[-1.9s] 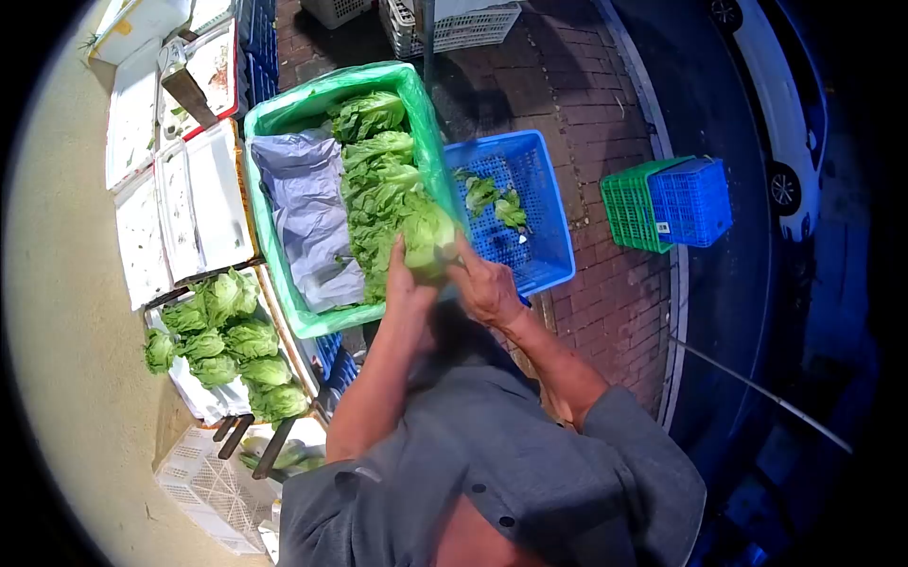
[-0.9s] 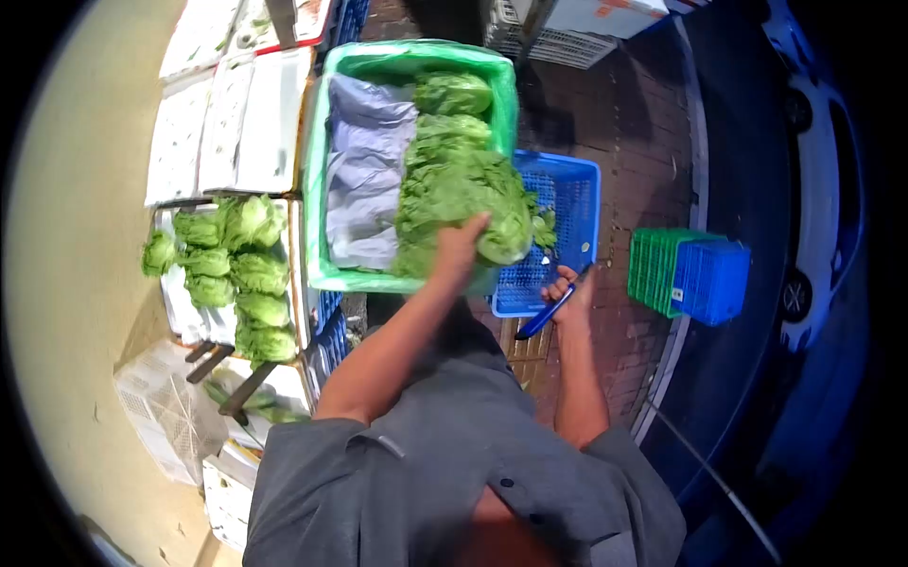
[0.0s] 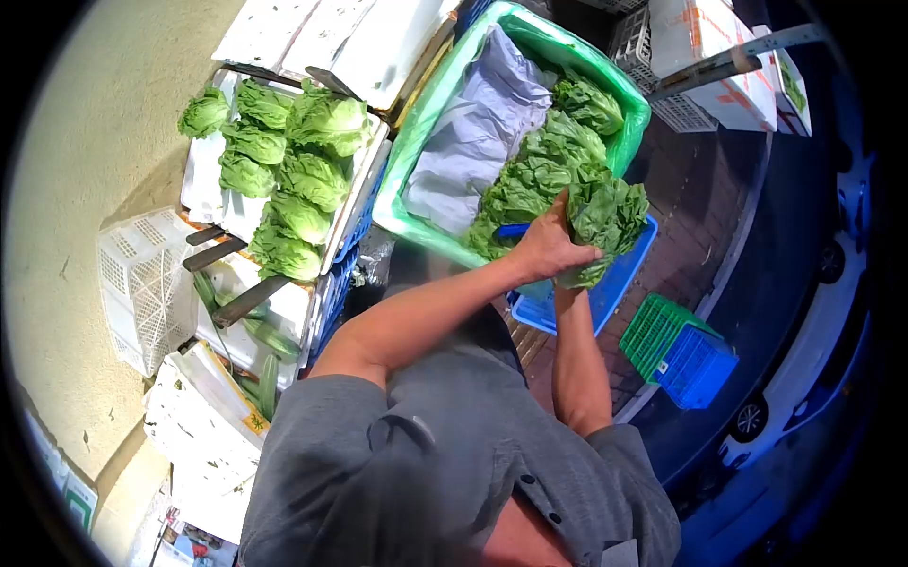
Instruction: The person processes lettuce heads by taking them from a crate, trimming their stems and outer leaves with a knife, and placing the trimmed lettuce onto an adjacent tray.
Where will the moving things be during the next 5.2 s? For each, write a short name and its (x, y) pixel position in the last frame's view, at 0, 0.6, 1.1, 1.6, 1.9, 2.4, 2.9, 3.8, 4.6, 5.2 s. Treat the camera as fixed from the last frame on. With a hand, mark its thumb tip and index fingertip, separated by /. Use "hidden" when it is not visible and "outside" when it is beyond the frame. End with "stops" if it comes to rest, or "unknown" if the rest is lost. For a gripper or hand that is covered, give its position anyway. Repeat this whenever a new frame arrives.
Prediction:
large leafy lettuce head: (606, 220) (588, 204) (578, 207) (559, 178) (558, 177) (552, 174) (550, 182) (549, 179) (565, 193) (445, 192)
left hand: (596, 257)/(580, 186) (582, 237)/(561, 175) (576, 238)/(557, 177) (560, 215)/(529, 164) (560, 215)/(530, 168) (559, 216)/(526, 170) (554, 218)/(520, 163) (551, 228)/(506, 173) (552, 228)/(517, 200) (437, 235)/(446, 210)
right hand: (564, 234)/(568, 226) (674, 247)/(668, 214) (685, 130)/(646, 76) (648, 204)/(632, 185) (636, 175)/(611, 147) (511, 64)/(484, 52) (458, 74)/(440, 59) (440, 217)/(444, 195) (633, 257)/(590, 222) (610, 272)/(595, 269)

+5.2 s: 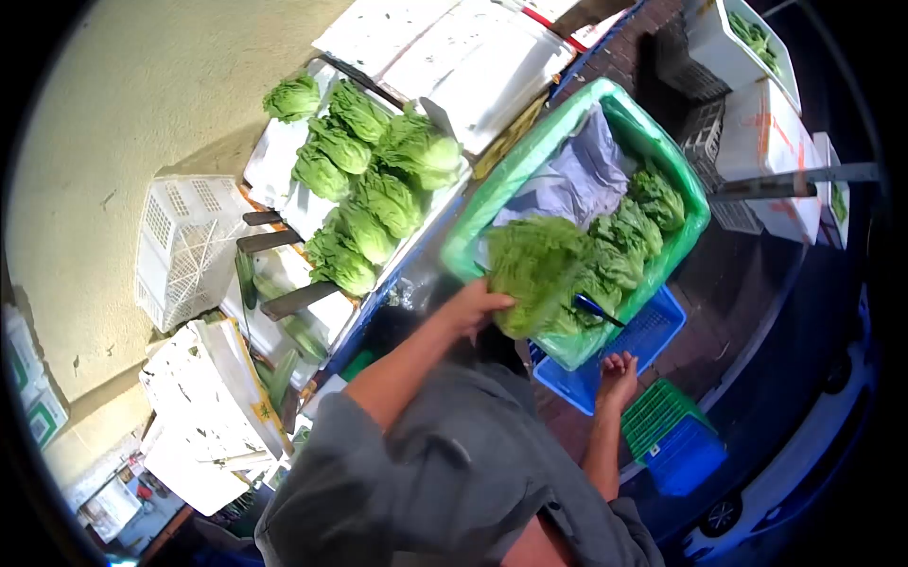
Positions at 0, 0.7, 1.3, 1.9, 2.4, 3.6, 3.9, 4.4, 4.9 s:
blue-handled knife: (596, 310) (596, 310) (596, 310) (596, 310) (596, 310) (586, 318) (610, 329) (700, 220) (699, 228)
large leafy lettuce head: (536, 269) (383, 164) (397, 176) stops
green lettuce head: (655, 197) (655, 197) (655, 197) (655, 197) (655, 197) (659, 198) (663, 199) (664, 194) (672, 181)
left hand: (512, 302)/(523, 277) (402, 178)/(402, 193) (369, 200)/(369, 209) (465, 241)/(462, 238) (656, 228)/(649, 217) (669, 219)/(684, 209) (664, 217)/(678, 203) (657, 210)/(674, 195) (635, 209)/(625, 199)
right hand: (639, 359)/(626, 353) (621, 345)/(612, 345) (619, 354)/(605, 352) (610, 343)/(621, 342) (597, 318)/(609, 308) (584, 317)/(574, 318) (607, 328)/(602, 323) (691, 214)/(690, 224) (688, 220)/(686, 224)

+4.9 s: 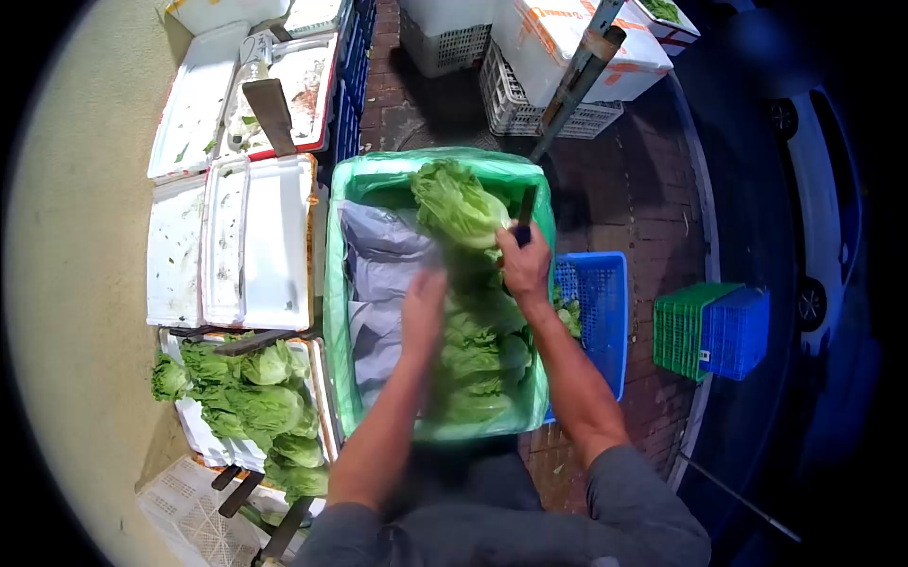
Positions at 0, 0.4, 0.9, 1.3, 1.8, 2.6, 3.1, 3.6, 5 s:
blue-handled knife: (524, 224) (535, 367) (567, 428) (559, 454) (562, 444) (592, 425) (589, 421) (587, 418) (547, 290)
green lettuce head: (460, 204) (472, 306) (484, 368) (496, 378) (503, 371) (516, 372) (296, 462) (280, 427) (282, 445)
left hand: (438, 280)/(432, 269) (429, 342)/(462, 317) (454, 388)/(493, 364) (469, 400)/(509, 378) (472, 394)/(509, 374) (496, 395)/(526, 371) (303, 486)/(308, 468) (274, 442)/(288, 444) (526, 373)/(536, 368)
right hand: (502, 232)/(507, 234) (514, 371)/(521, 349) (564, 440)/(570, 415) (542, 467)/(568, 423) (550, 456)/(570, 416) (621, 385)/(603, 377) (639, 384)/(620, 394) (598, 379)/(577, 391) (496, 256)/(514, 255)

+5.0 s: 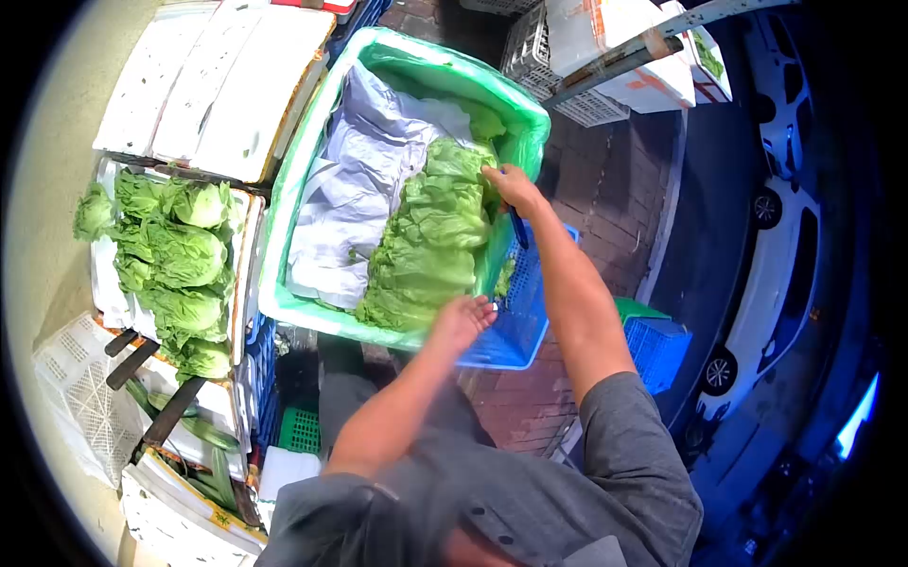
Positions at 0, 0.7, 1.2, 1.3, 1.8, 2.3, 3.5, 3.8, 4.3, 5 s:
blue-handled knife: (515, 221) (507, 207) (439, 126) (429, 120) (379, 94) (336, 74) (392, 302) (462, 344) (505, 370) (520, 384)
green lettuce head: (424, 266) (424, 266) (377, 244) (363, 236) (330, 210) (323, 218) (378, 260) (414, 290) (461, 311) (470, 315)
green lettuce head: (441, 215) (441, 215) (413, 200) (403, 195) (353, 159) (358, 173) stops
green lettuce head: (457, 164) (457, 164) (418, 149) (407, 137) (366, 111) hidden (385, 120) stops
crumpled pale lavender paper sheet: (362, 184) (362, 184) (344, 188) (345, 186) (428, 208) (429, 207) (432, 193) stops
left hand: (467, 296)/(477, 295) (456, 288)/(470, 286) (374, 273)/(404, 276) (347, 263)/(376, 265) (296, 247)/(318, 245) (296, 280)/(309, 276) (355, 253)/(383, 253) (389, 279)/(417, 275) (450, 308)/(472, 305) (467, 314)/(480, 311)
right hand: (481, 168)/(494, 177) (477, 163)/(490, 174) (428, 135)/(442, 131) (399, 130)/(409, 117) (348, 112)/(357, 104) (333, 90)/(350, 85) (393, 312)/(386, 284) (462, 359)/(473, 323) (486, 388)/(519, 346) (513, 397)/(529, 365)

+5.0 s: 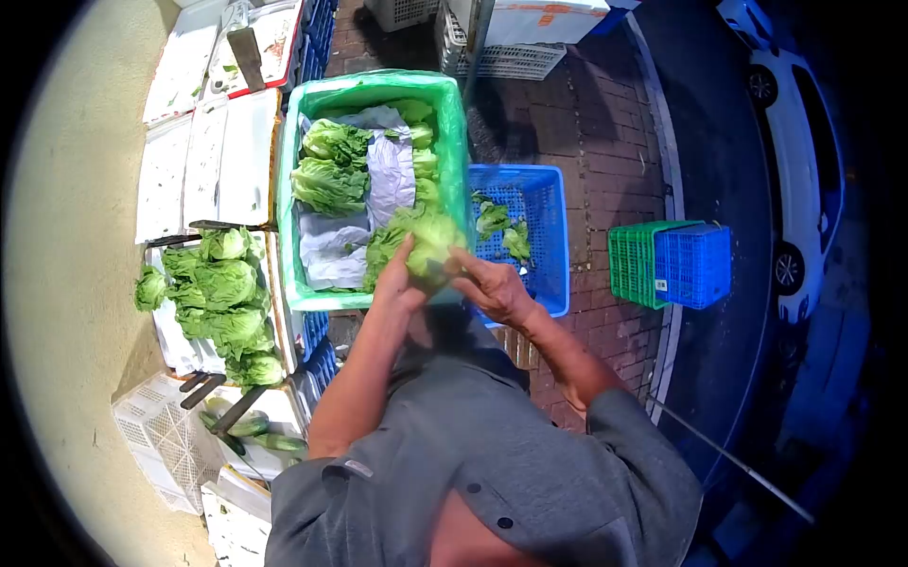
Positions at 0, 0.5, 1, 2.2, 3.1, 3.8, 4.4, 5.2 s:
blue-handled knife: (457, 268) (456, 267) (470, 266) (483, 249) (536, 287) (508, 288) (414, 213) (285, 193)
green lettuce head: (427, 244) (430, 245) (435, 235) (441, 216) (238, 386) (240, 358) stops
left hand: (407, 235)/(427, 234) (411, 234)/(431, 237) (421, 225)/(439, 223) (428, 213)/(446, 209) (233, 389)/(228, 394) (227, 347)/(222, 364) (235, 361)/(232, 381) (279, 350)/(282, 347)
right hand: (458, 283)/(455, 248) (463, 280)/(457, 252) (472, 283)/(475, 244) (488, 261)/(495, 234) (534, 246)/(526, 263) (503, 251)/(500, 263) (399, 218)/(408, 210) (293, 196)/(297, 186)

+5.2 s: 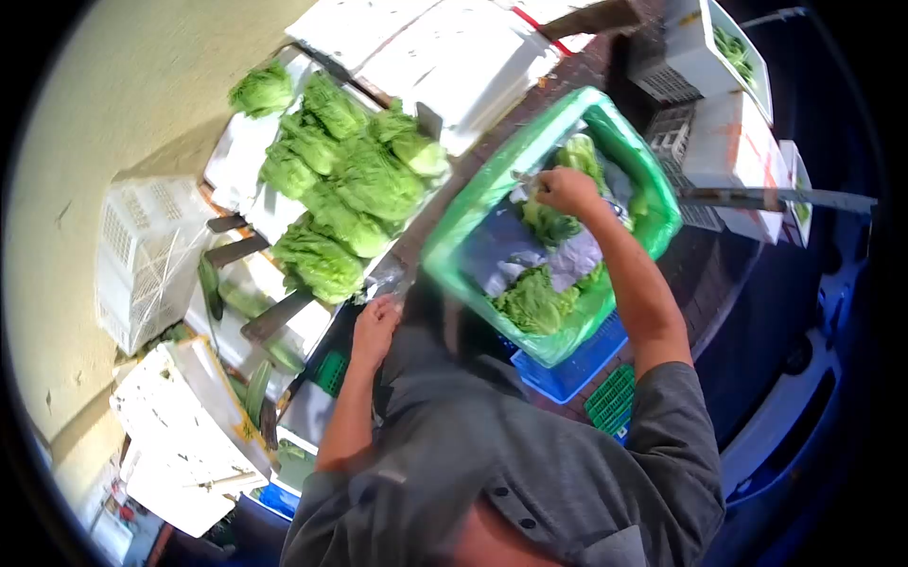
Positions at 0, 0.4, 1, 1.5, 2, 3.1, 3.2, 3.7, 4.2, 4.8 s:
blue-handled knife: (533, 181) (583, 226) (625, 358) (625, 371) (625, 376) (630, 376) (629, 377) (633, 371) (602, 408) (584, 376)
green lettuce head: (549, 215) (559, 231) (579, 288) (594, 319) (594, 325) (596, 326) (598, 328) (597, 328) (602, 315) (339, 226)
left hand: (398, 308)/(392, 300) (493, 277)/(493, 275) (587, 276)/(594, 279) (603, 309)/(613, 313) (604, 314)/(613, 320) (605, 316)/(614, 324) (609, 318)/(618, 325) (609, 319)/(616, 326) (609, 329)/(608, 314) (322, 245)/(326, 233)
right hand: (541, 196)/(548, 189) (584, 240)/(587, 224) (613, 356)/(635, 338) (611, 377)/(642, 356) (617, 384)/(642, 364) (624, 386)/(645, 367) (623, 387)/(643, 367) (625, 384)/(639, 366) (635, 384)/(614, 378) (609, 339)/(596, 342)

